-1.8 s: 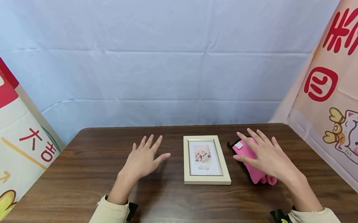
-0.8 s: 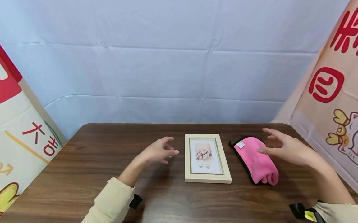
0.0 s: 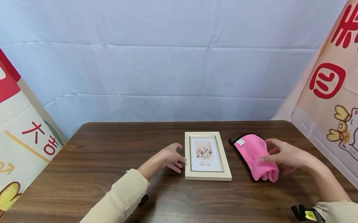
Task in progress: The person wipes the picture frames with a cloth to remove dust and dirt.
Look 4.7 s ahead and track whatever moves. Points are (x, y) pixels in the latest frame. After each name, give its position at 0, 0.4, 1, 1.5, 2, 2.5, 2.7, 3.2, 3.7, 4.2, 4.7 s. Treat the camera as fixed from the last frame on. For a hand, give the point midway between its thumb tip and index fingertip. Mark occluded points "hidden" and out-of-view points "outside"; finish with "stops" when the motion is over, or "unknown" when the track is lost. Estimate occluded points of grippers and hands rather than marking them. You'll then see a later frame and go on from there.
pink cloth with black trim: (256, 157) (256, 157) (256, 156) (256, 155) (252, 149) (244, 151) (240, 153) (239, 154) (239, 153) (237, 153) (235, 149)
left hand: (189, 153) (191, 157) (190, 160) stops
right hand: (267, 150) (265, 155) (264, 159) (266, 157) (261, 153) (252, 155) (249, 155) (248, 157) (247, 156) (243, 156) (241, 152)

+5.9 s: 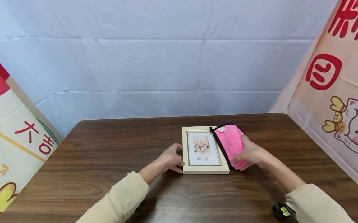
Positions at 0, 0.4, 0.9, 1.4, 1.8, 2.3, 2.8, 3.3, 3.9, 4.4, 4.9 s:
pink cloth with black trim: (232, 146) (231, 143) (230, 140) (230, 140) (231, 145) (231, 145) (228, 137) (230, 140) (227, 130) (200, 132) (200, 135)
right hand: (238, 151) (237, 147) (235, 143) (236, 142) (238, 148) (237, 148) (233, 141) (234, 142) (232, 135) (208, 136) (209, 138)

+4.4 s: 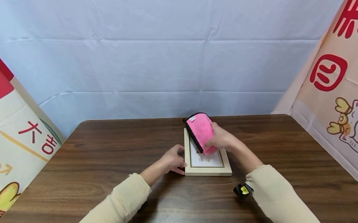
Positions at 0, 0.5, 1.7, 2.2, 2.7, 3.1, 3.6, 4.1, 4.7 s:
pink cloth with black trim: (202, 133) (202, 136) (212, 134) (198, 136) (203, 134) (216, 132) (215, 132) (202, 136) (201, 136)
right hand: (210, 137) (211, 139) (218, 137) (205, 141) (211, 141) (222, 142) (221, 141) (209, 143) (210, 143)

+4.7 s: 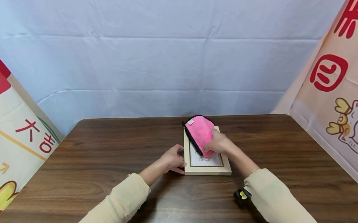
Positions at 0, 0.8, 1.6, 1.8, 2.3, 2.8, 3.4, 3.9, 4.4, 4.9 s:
pink cloth with black trim: (201, 136) (216, 132) (203, 138) (197, 140) (201, 138) (211, 136) (207, 142) (205, 146) (212, 146) (216, 145)
right hand: (210, 142) (224, 141) (211, 145) (206, 147) (211, 144) (219, 142) (217, 149) (215, 156) (223, 154) (227, 155)

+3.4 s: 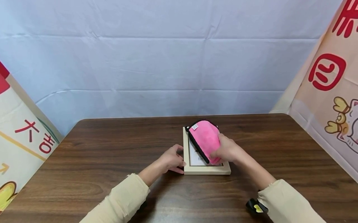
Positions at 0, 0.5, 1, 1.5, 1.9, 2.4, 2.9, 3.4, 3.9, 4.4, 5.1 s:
pink cloth with black trim: (206, 142) (204, 146) (211, 145) (215, 144) (204, 147) (200, 147) (206, 148) (216, 143) (209, 144) (199, 147) (216, 142)
right hand: (216, 149) (214, 155) (222, 153) (226, 155) (217, 156) (212, 157) (222, 156) (232, 153) (223, 153) (215, 154) (231, 150)

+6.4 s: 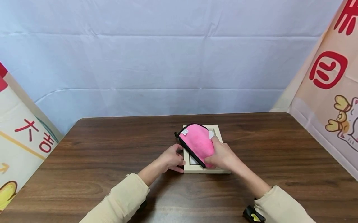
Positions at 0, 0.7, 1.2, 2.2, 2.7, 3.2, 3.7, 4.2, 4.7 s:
pink cloth with black trim: (198, 145) (214, 140) (215, 137) (207, 141) (213, 136) (203, 137) (199, 136) (214, 130) (215, 132)
right hand: (213, 153) (228, 147) (228, 145) (223, 148) (227, 145) (217, 144) (214, 143) (226, 138) (227, 140)

